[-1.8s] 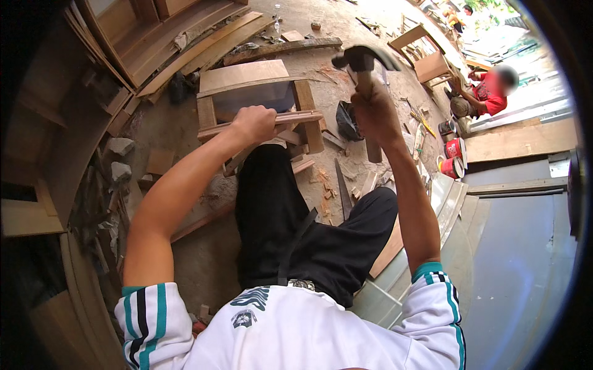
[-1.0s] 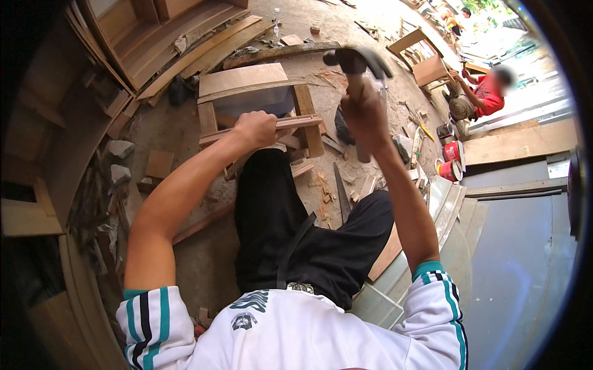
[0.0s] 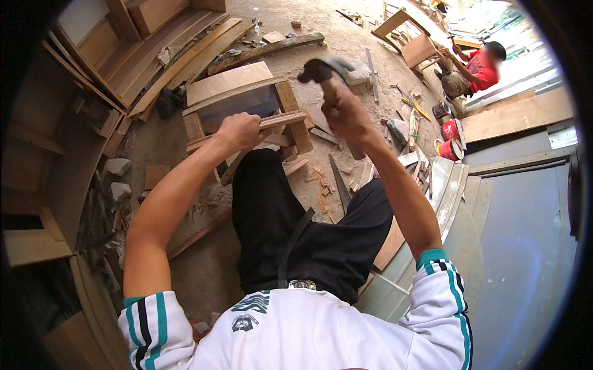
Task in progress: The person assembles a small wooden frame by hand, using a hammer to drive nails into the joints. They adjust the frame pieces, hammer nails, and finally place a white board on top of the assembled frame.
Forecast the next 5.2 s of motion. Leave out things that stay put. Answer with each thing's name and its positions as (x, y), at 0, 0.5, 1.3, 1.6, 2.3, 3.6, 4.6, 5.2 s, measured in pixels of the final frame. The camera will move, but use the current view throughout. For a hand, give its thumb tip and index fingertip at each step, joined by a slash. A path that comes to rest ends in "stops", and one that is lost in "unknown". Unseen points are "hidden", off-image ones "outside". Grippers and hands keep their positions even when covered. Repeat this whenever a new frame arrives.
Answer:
claw hammer with wooden handle: (334, 94) (324, 119) (345, 129) (342, 166) (318, 198) hidden hidden hidden
small wooden frame with molded trim: (247, 120) (252, 121) (249, 122) (250, 119) (250, 119) (241, 125) (256, 123) (258, 128)
short brown wooden beam: hidden hidden hidden hidden (261, 174) (261, 174) (261, 174) (249, 181)
left hand: (268, 133)/(254, 130) (275, 134)/(258, 130) (267, 135)/(252, 129) (268, 131)/(250, 125) (258, 129)/(241, 124) (259, 136)/(241, 129) (251, 172)/(253, 180) (231, 182)/(240, 186)
right hand: (327, 109)/(325, 99) (320, 125)/(319, 115) (333, 129)/(337, 131) (330, 170)/(332, 172) (317, 198)/(316, 197) (281, 168)/(305, 122) (289, 148)/(308, 117) (293, 152)/(310, 120)

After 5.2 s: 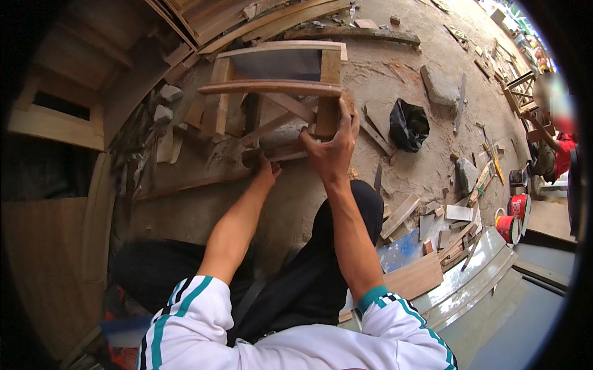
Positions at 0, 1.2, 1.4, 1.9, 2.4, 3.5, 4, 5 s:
small wooden frame with molded trim: (273, 89) (272, 97) (270, 99) (272, 104) (283, 105) (290, 96) (302, 86) (304, 107)
thick dark wooden block: (347, 104) (344, 114) hidden hidden hidden (376, 118) (392, 141) (385, 179)
short brown wooden beam: (276, 154) (264, 178) stops
left hand: (259, 148)/(269, 156) (193, 118)/(194, 119) (226, 99)/(212, 83) (217, 112)/(215, 106) (219, 104)/(230, 100) (221, 90)/(230, 106) (235, 76)/(246, 93) (244, 103)/(248, 126)
right hand: (308, 131)/(341, 101) (308, 138)/(345, 106) (309, 139)/(348, 107) (309, 143)/(343, 108) (321, 142)/(354, 110) (361, 117)/(386, 102) (397, 117)/(424, 107) (384, 147)/(382, 125)

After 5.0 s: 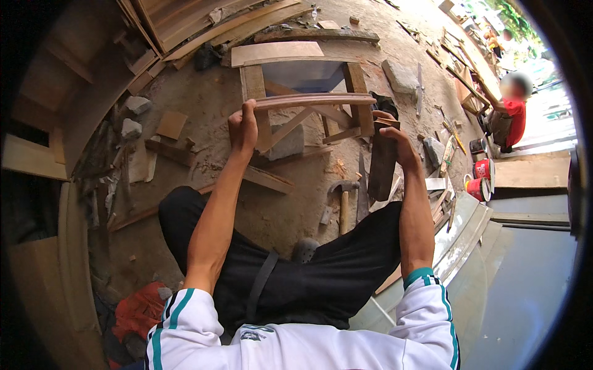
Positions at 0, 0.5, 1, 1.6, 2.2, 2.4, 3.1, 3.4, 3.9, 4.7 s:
small wooden frame with molded trim: (309, 102) (320, 108) (315, 109) (326, 111) (304, 102) (305, 102) (306, 103) (302, 102) (308, 94) (324, 112)
thick dark wooden block: (384, 159) (384, 168) (359, 160) (316, 141) (312, 144) (316, 143) (280, 119) (273, 114) (283, 108) (332, 151)
left hand: (250, 99)/(250, 124) (275, 104)/(275, 121) (291, 110)/(288, 111) (280, 104)/(280, 114) (242, 93)/(241, 108) (243, 93)/(241, 110) (244, 95)/(242, 110) (239, 90)/(238, 103) (247, 80)/(232, 91) (290, 109)/(284, 112)
right hand: (383, 132)/(374, 114) (388, 139)/(386, 125) (364, 135)/(388, 121) (304, 149)/(326, 122) (290, 151)/(310, 131) (290, 151)/(311, 127) (264, 129)/(282, 99) (258, 122)/(277, 95) (264, 118)/(279, 94) (333, 138)/(337, 137)

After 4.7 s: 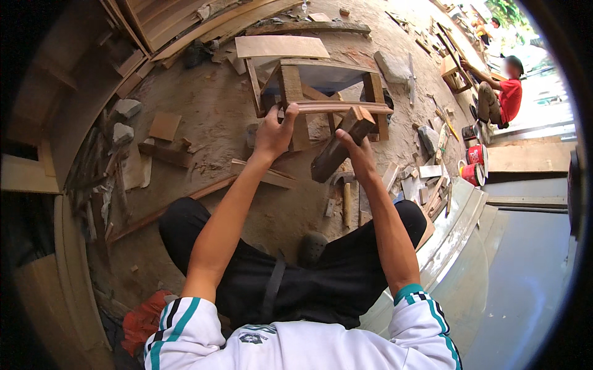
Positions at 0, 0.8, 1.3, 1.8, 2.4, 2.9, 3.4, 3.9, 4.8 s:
small wooden frame with molded trim: (329, 106) (331, 107) (326, 107) (328, 107) (299, 95) (275, 107) (276, 115) (304, 91) (315, 100)
thick dark wooden block: (341, 145) (330, 200) (325, 201) stops
left hand: (296, 105)/(286, 106) (296, 107)/(296, 95) (289, 105)/(269, 96) (293, 104)/(276, 83) (236, 93)/(236, 87) (201, 114)/(208, 105) (209, 123)/(215, 117) (231, 88)/(237, 105) (252, 99)/(256, 89)
right hand: (338, 132)/(341, 131) (318, 188)/(337, 179) (335, 115)/(351, 122) (368, 122)/(372, 125) (348, 108)/(351, 110) (321, 114)/(328, 117) (322, 122)/(329, 120) (355, 101)/(360, 102) (378, 110)/(386, 127)

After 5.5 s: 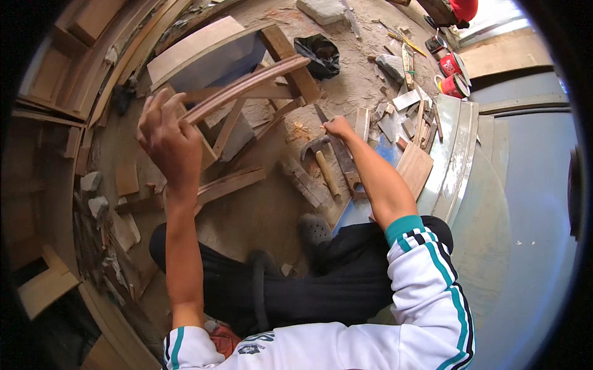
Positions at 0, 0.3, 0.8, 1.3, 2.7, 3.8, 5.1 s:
small wooden frame with molded trim: (241, 92) (240, 94) (241, 92) (238, 90) (238, 88) (226, 89) (235, 87)
left hand: (181, 112)/(182, 97) (262, 86)/(235, 84) (269, 92)/(238, 104) (270, 91)/(236, 105) (218, 112)/(212, 108) (187, 117)/(183, 124) (187, 120)/(182, 120)
right hand: (319, 124)/(325, 127) (320, 74)/(318, 70) (319, 62)/(319, 62) (319, 61)/(317, 62) (237, 86)/(238, 83) (222, 74)/(226, 75) (198, 77)/(197, 78)

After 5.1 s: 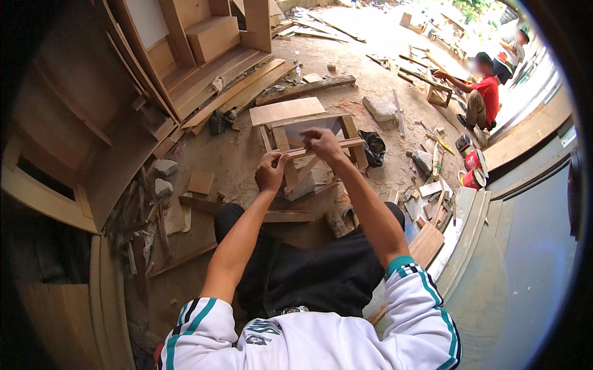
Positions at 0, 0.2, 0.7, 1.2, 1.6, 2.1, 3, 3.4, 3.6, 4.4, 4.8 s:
left hand: (285, 155)/(279, 155) (284, 161)/(279, 157) (282, 163)/(278, 157) (280, 163)/(275, 158) (278, 163)/(274, 158) (317, 150)/(305, 136) (364, 160)/(359, 143) (362, 162)/(359, 143) (363, 162)/(359, 144) (359, 138)/(354, 131) (288, 147)/(282, 141)
right hand: (304, 132)/(301, 133) (298, 143)/(297, 142) (295, 145)/(294, 143) (293, 146)/(295, 141) (307, 150)/(306, 146) (375, 149)/(374, 148) (367, 153)/(367, 153) (366, 155)/(367, 154) (367, 154)/(369, 155) (367, 146)/(363, 142) (314, 147)/(312, 143)

